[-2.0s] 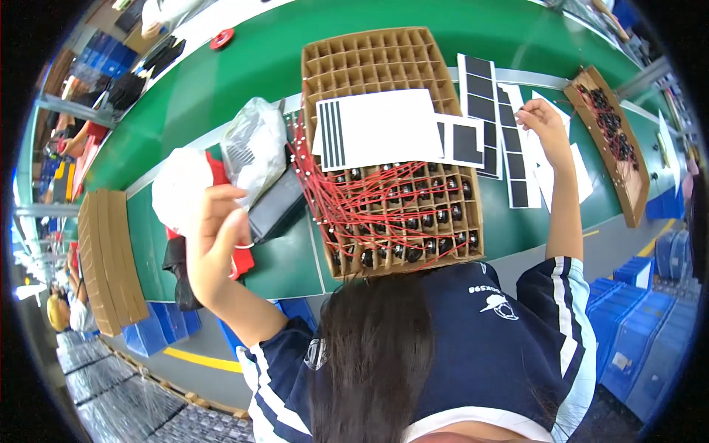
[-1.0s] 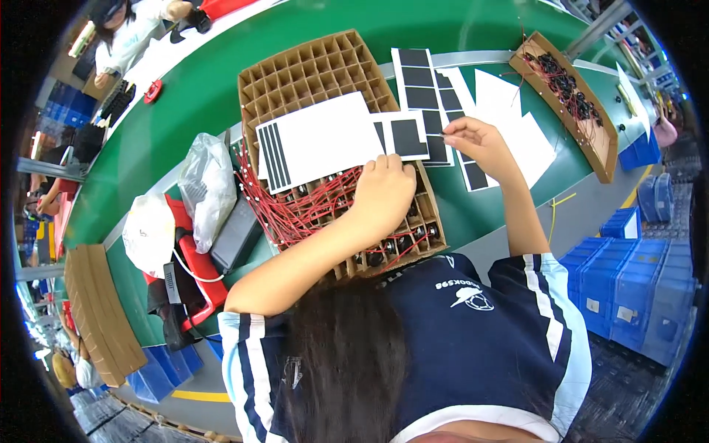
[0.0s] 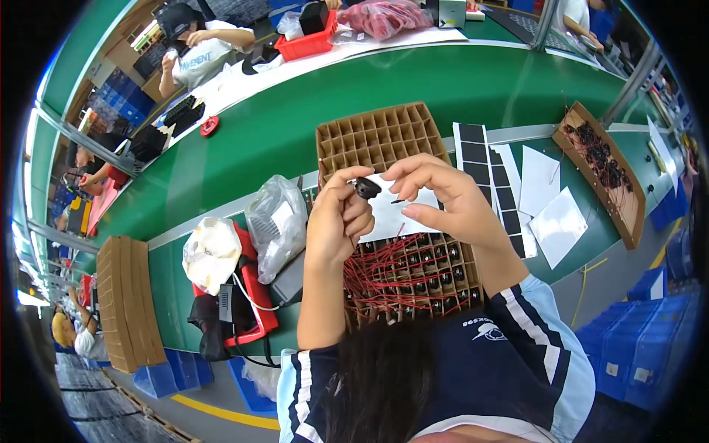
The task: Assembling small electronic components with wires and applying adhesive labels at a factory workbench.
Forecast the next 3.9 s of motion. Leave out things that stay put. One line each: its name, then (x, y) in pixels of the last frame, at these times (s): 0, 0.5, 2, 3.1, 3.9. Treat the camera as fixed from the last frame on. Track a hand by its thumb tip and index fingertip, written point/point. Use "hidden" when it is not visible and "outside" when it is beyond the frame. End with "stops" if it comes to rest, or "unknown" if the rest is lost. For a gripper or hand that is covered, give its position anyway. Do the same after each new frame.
round black speaker with red wire: (367, 187) (365, 182) (385, 200) (383, 200) (390, 209)
left hand: (348, 186)/(364, 174) (346, 171)/(369, 193) (370, 181)/(377, 182) (369, 179)/(379, 183) (381, 193)/(381, 195)
right hand: (410, 212)/(406, 198) (404, 196)/(405, 189) (398, 201)/(396, 198) (398, 199)/(396, 195) (399, 216)/(405, 184)

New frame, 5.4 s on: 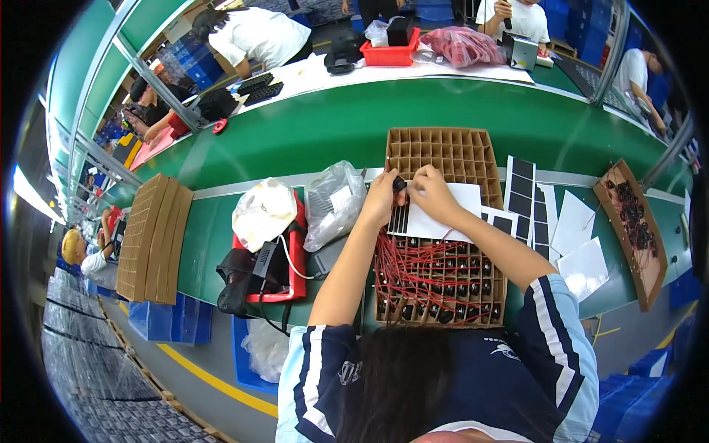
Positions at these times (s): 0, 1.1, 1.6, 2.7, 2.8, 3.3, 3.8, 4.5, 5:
round black speaker with red wire: (399, 185) (424, 191) (428, 196) (421, 191) (418, 186) (418, 181) (433, 192) stops
thin black adhesive strip: (407, 213) (447, 192) (440, 201) (434, 198) (435, 200) (431, 194) (438, 199) hidden hidden
left hand: (394, 169)/(399, 180) (426, 205)/(427, 175) (430, 212)/(422, 172) (421, 199)/(410, 177) (420, 192)/(406, 171) (418, 186)/(406, 169) (420, 190)/(429, 179) (419, 181)/(424, 180) (421, 182)/(420, 183)
right hand: (412, 190)/(416, 187) (455, 194)/(450, 191) (450, 203)/(449, 205) (444, 209)/(448, 211) (445, 214)/(451, 217) (448, 208)/(453, 209) (452, 201)/(452, 204) (447, 199)/(451, 203) (446, 200)/(447, 200)

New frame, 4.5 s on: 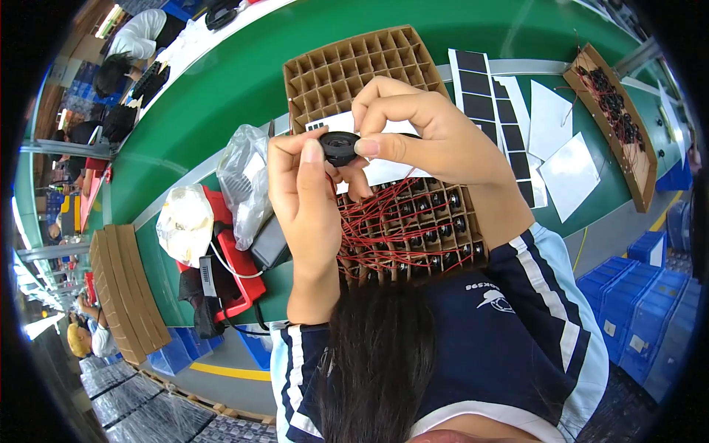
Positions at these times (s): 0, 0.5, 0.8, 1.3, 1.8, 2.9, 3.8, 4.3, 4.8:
round black speaker with red wire: (339, 148) (335, 152) (342, 151) (341, 144) (330, 143) (330, 155) (343, 165) (337, 166) (333, 184)
left hand: (311, 145)/(323, 136) (311, 148)/(317, 143) (325, 151)/(332, 143) (347, 148)/(338, 130) (314, 140)/(327, 112) (292, 143)/(323, 139) (325, 181)/(322, 139) (319, 170)/(311, 155) (290, 162)/(302, 134)
right hand: (366, 156)/(377, 155) (364, 157)/(369, 153) (364, 156)/(374, 150) (368, 150)/(377, 142) (363, 152)/(365, 148) (360, 161)/(370, 151) (377, 196)/(387, 173) (372, 191)/(385, 168) (334, 223)/(317, 149)

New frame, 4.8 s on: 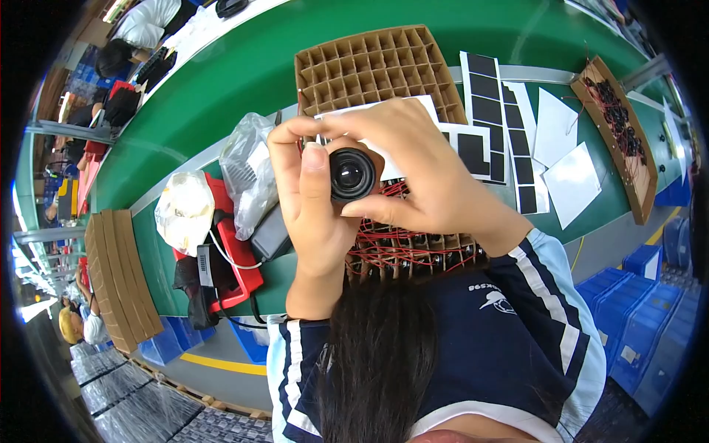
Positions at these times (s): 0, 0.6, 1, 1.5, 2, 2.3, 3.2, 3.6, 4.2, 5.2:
round black speaker with red wire: (350, 174) (347, 173) (349, 176) (359, 191) (322, 183) (216, 202) (432, 214) (660, 173) hidden hidden
left hand: (307, 147)/(319, 121) (313, 148)/(304, 100) (341, 176)/(326, 119) (410, 198)/(349, 128) (358, 198)/(341, 161) (207, 237)/(206, 186) (332, 159)/(336, 121) (473, 431)/outside outside (369, 260)/(385, 259)
right hand: (347, 214)/(337, 136) (348, 204)/(336, 91) (372, 179)/(329, 141) (368, 150)/(331, 94) (412, 123)/(373, 78) (361, 246)/(322, 201) (603, 225)/(597, 227) (666, 173)/(663, 178) (526, 124)/(526, 112) (496, 171)/(501, 146)

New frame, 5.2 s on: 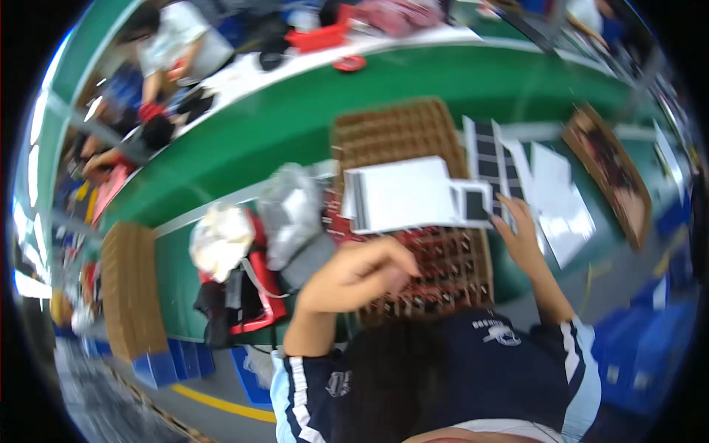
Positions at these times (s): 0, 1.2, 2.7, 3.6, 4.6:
left hand: (396, 276)/(409, 274) (419, 226)/(408, 193) (323, 275)/(322, 258) (425, 233)/(423, 227) (366, 192)/(365, 194)
right hand: (497, 219)/(501, 197) (486, 216)/(487, 214) (461, 163)/(459, 158) (460, 230)/(444, 189) (412, 198)/(377, 155)

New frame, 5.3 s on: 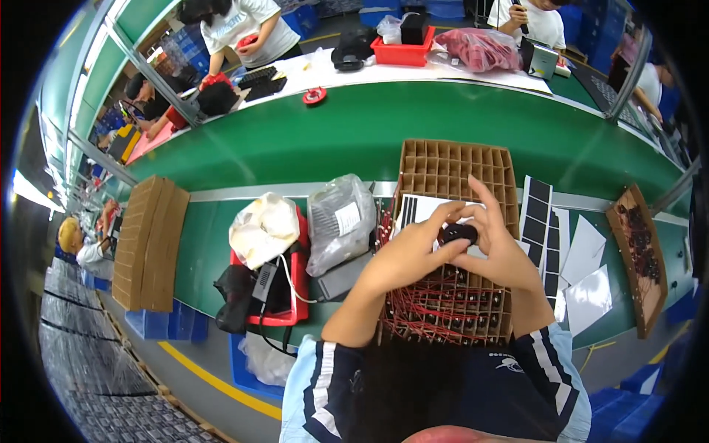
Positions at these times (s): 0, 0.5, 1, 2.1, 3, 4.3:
round black speaker with red wire: (451, 235) (444, 228) (437, 233) hidden (433, 254) (433, 259)
round black speaker with red wire: (468, 234) (472, 212) (462, 219) (543, 247) (454, 225) (459, 233)
left hand: (463, 245)/(462, 202) (450, 227)/(454, 201) (456, 237)/(451, 203) (449, 218)/(445, 216) (448, 225)/(457, 209) (448, 222)/(460, 221)
right hand: (455, 259)/(468, 182) (473, 220)/(486, 166) (469, 220)/(487, 166) (558, 227)/(554, 176) (484, 227)/(479, 211) (481, 235)/(474, 233)

